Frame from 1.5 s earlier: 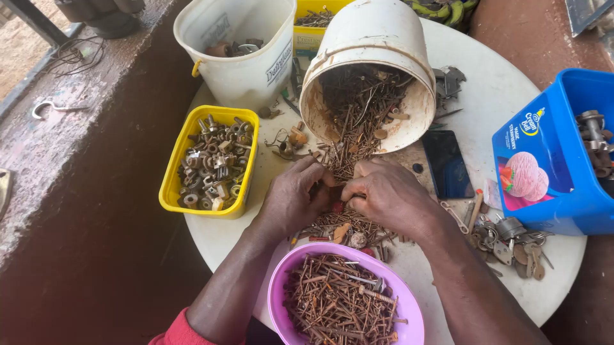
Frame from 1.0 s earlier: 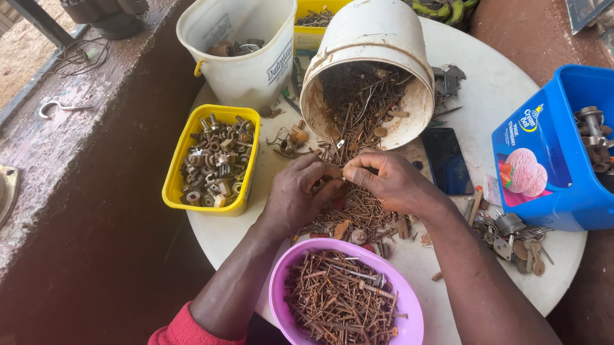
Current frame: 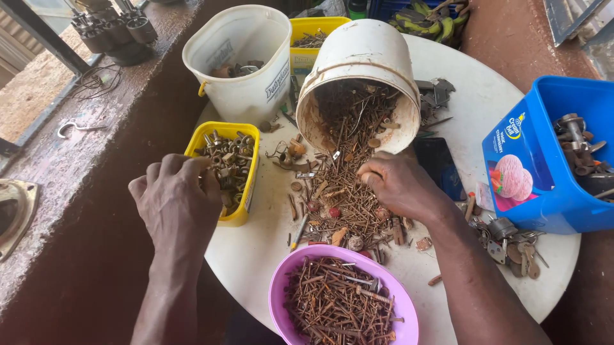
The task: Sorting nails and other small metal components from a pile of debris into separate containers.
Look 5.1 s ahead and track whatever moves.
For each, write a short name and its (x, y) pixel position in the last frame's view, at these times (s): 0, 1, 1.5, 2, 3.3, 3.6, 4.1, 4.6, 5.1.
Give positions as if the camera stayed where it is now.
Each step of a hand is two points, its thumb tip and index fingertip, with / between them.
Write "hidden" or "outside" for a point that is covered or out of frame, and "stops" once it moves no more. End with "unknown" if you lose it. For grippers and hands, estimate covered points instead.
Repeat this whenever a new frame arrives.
left hand: (208, 172)/(206, 168) (332, 187)/(331, 177) (334, 203)/(326, 198) (301, 179)/(302, 181) (320, 191)/(322, 177) (315, 197)/(315, 182) (309, 202)/(311, 192) stops
right hand: (365, 172)/(357, 176) (371, 174)/(356, 165) (350, 188)/(342, 178) (372, 173)/(364, 176) (437, 206)/(435, 204) (444, 219)/(442, 217) (436, 245)/(425, 233) (412, 247)/(410, 243) (376, 253)/(373, 247)

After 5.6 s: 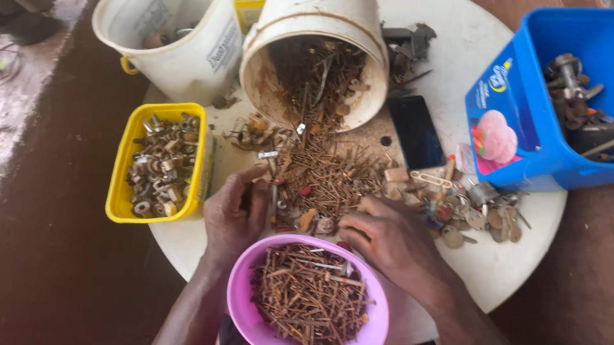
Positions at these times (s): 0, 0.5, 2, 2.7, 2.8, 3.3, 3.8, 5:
handful of rusty nails: (339, 181) (339, 181) (339, 181) (321, 185) (321, 186) (314, 185) (312, 182) (325, 182)
left hand: (263, 182)/(266, 172) (260, 187)/(263, 178) (236, 187)/(243, 171) (239, 176)/(247, 163) (239, 177)/(247, 164) (242, 178)/(250, 166) (240, 180)/(252, 169) (244, 181)/(253, 171)
right hand: (339, 235)/(343, 229) (316, 236)/(321, 227) (326, 167)/(315, 160) (316, 202)/(318, 161) (322, 197)/(316, 162) (305, 203)/(304, 159) (300, 191)/(307, 155) (329, 181)/(319, 162)

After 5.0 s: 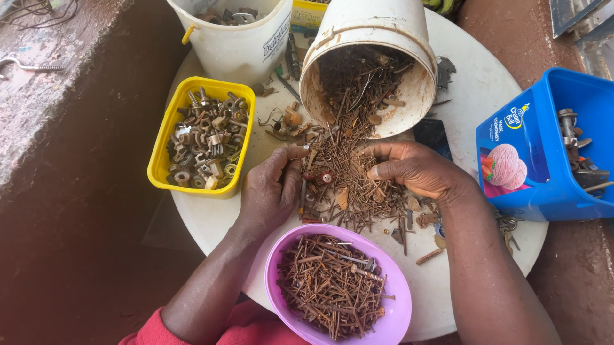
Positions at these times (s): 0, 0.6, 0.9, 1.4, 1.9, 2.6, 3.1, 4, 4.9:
handful of rusty nails: (369, 175) (339, 237) (321, 265) (333, 280) stops
left hand: (295, 162)/(305, 154) (297, 163)/(305, 157) (297, 164)/(306, 156) (299, 164)/(306, 156) (299, 163)/(307, 154) (302, 164)/(305, 154) (288, 156)/(294, 145) (289, 160)/(295, 149) (296, 190)/(297, 198)
right hand: (368, 176)/(356, 158) (337, 259)/(311, 233) (307, 266)/(296, 253) (303, 289)/(279, 272) (352, 315)/(335, 314) (340, 162)/(326, 157) (336, 190)/(327, 170) (346, 183)/(355, 172) (355, 156)/(352, 155)

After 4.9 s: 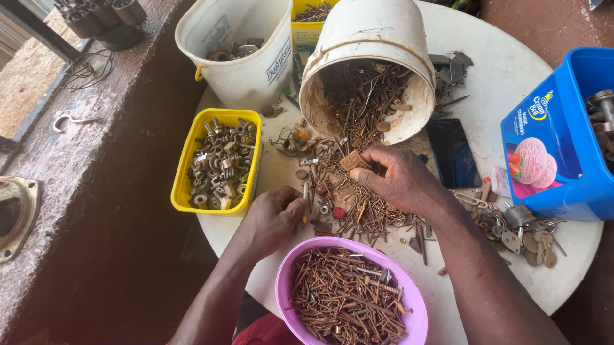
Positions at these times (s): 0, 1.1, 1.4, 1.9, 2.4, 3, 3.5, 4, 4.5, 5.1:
thin gray tool with yellow tip: (305, 201) (326, 188) (312, 194) (501, 214) hidden hidden hidden hidden (511, 229) (511, 229)
ridged brown flat piece: (353, 162) (339, 177) (327, 192) (523, 228) hidden hidden hidden hidden (485, 241) (485, 241)
left hand: (303, 204)/(306, 211) (311, 194)/(312, 183) (320, 199)/(315, 185) (308, 189)/(310, 173) stops
right hand: (358, 167)/(356, 165) (339, 176)/(320, 161) (326, 194)/(309, 178) (524, 241)/(521, 203) (468, 234)/(485, 206) (436, 196)/(421, 186) (424, 203)/(423, 188) (432, 188)/(422, 181) outside (400, 218)/(402, 207)

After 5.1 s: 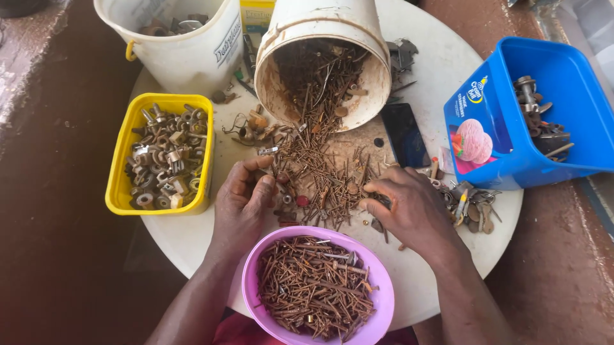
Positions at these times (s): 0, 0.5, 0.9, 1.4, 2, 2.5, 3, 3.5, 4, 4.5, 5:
right hand: (364, 202)/(365, 191) (377, 194)/(382, 178) (379, 185)/(381, 175) (389, 165)/(385, 156) (504, 145)/(503, 137) (382, 187)/(385, 189) (378, 168)/(368, 165) (378, 187)/(362, 172) (367, 186)/(356, 176) (397, 195)/(387, 185) (394, 225)/(394, 231)

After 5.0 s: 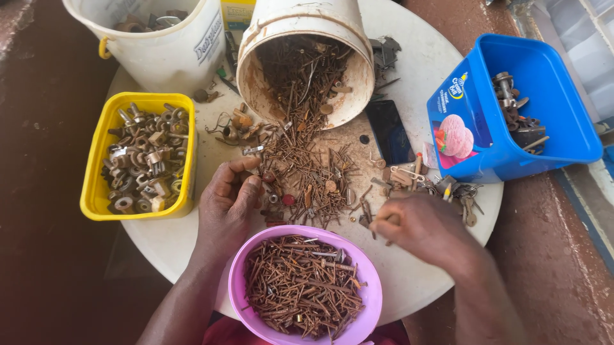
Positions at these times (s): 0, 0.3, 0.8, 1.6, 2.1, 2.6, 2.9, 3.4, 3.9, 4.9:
right hand: (380, 219)/(380, 226) (379, 227)/(384, 235) (364, 229)/(371, 231) (345, 202)/(347, 190) (407, 201)/(403, 186) (344, 197)/(347, 174) (331, 190)/(326, 174) (364, 192)/(361, 186) (357, 200)/(363, 184) (305, 194)/(305, 148)

